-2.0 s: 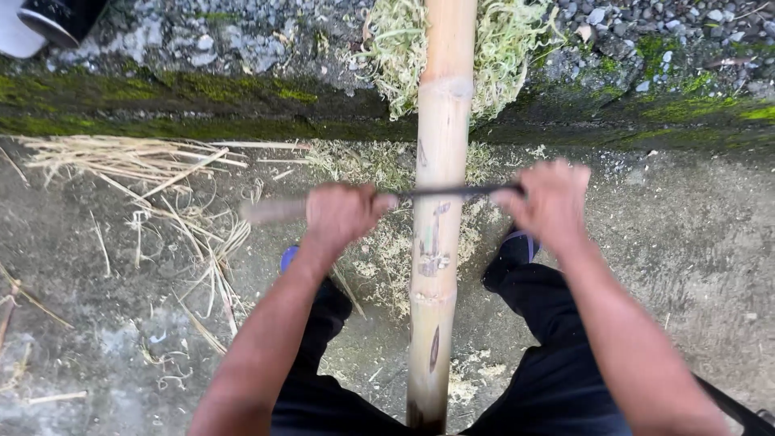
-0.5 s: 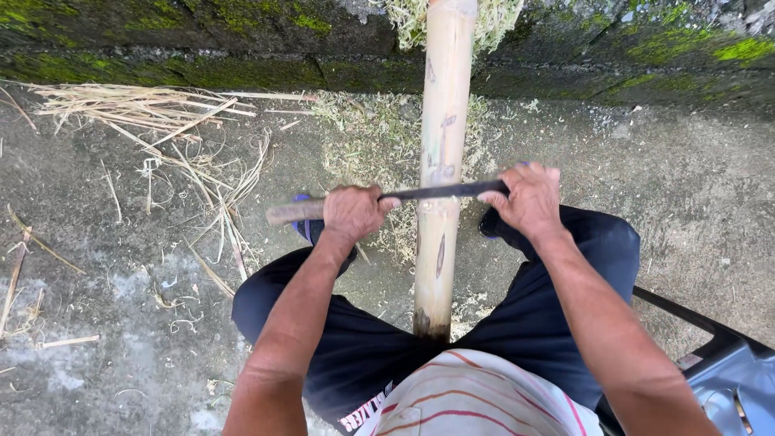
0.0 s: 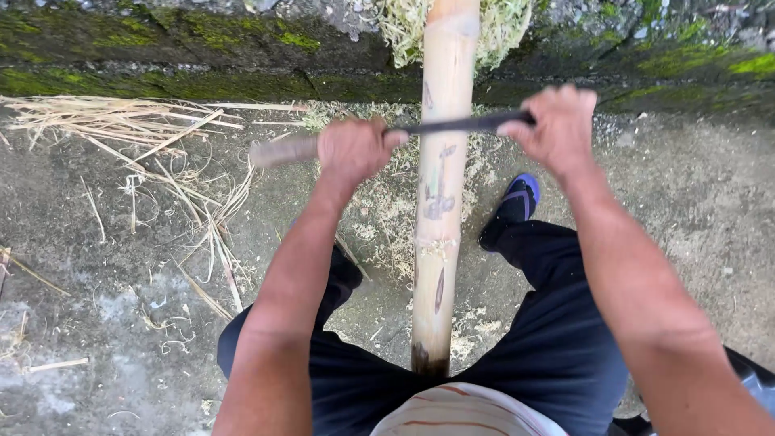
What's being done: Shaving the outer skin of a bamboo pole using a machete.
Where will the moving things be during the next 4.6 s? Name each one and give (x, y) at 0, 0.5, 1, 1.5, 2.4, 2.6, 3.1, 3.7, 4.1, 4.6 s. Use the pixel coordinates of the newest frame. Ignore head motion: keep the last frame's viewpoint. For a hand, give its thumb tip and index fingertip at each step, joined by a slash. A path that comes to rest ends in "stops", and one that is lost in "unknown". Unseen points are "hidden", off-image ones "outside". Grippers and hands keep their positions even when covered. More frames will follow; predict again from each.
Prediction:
machete with wooden handle: (421, 128) (414, 237) (423, 178) (424, 190) (426, 189) (425, 233) (419, 220) (422, 200) (423, 217) (417, 249)
left hand: (406, 130)/(375, 148) (400, 242)/(368, 250) (406, 184)/(370, 199) (411, 200)/(377, 212) (418, 197)/(380, 209) (413, 238)/(379, 248) (405, 227)/(370, 234) (402, 208)/(372, 218) (399, 230)/(371, 239) (398, 258)/(373, 256)
right hand: (493, 131)/(526, 129) (486, 246)/(510, 228) (492, 182)/(520, 177) (494, 194)/(512, 186) (500, 192)/(514, 185) (496, 240)/(510, 230) (485, 228)/(507, 224) (490, 206)/(512, 199) (482, 223)/(506, 213) (478, 250)/(499, 242)

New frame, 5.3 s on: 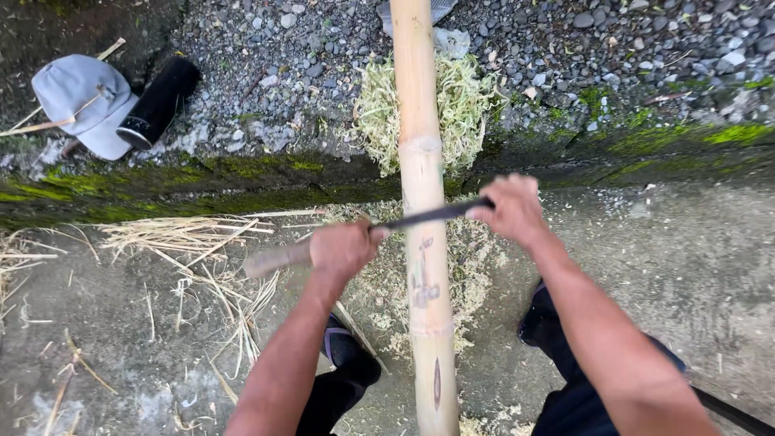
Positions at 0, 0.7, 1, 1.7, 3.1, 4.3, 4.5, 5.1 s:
machete with wooden handle: (397, 224) (410, 193) (414, 260) (396, 194) (398, 191) (397, 231) (397, 167) (400, 170)
left hand: (385, 229)/(358, 239) (405, 198)/(378, 204) (406, 264)/(380, 273) (387, 200)/(358, 216) (391, 195)/(359, 209) (389, 235)/(363, 248) (386, 180)/(358, 195) (383, 182)/(358, 194)
right hand: (468, 216)/(485, 211) (478, 187)/(495, 172) (482, 254)/(497, 248) (459, 188)/(485, 183) (466, 192)/(494, 186) (472, 219)/(489, 216) (461, 165)/(485, 152) (460, 162)/(481, 150)

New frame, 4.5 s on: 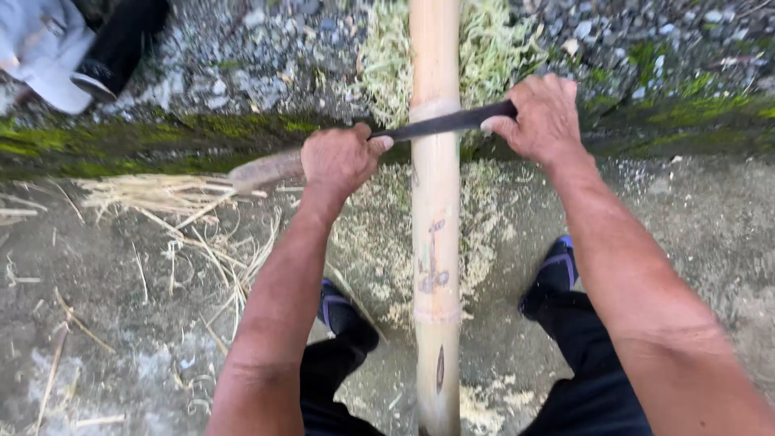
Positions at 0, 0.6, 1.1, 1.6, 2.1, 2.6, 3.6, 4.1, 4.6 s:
machete with wooden handle: (406, 132) (409, 135) (405, 179) (406, 179) (405, 196) (404, 298) (422, 307) (431, 305) (419, 231)
left hand: (392, 148)/(360, 162) (389, 149)/(359, 161) (391, 190)/(365, 197) (390, 184)/(363, 196) (393, 205)/(369, 207) (387, 311)/(362, 320) (408, 319)/(383, 322) (413, 317)/(392, 323) (407, 240)/(380, 252)
right hand: (481, 132)/(510, 118) (480, 130)/(506, 114) (480, 176)/(506, 162) (481, 176)/(501, 169) (479, 191)/(502, 178) (477, 295)/(499, 290) (502, 312)/(517, 300) (504, 315)/(520, 303) (492, 222)/(511, 202)

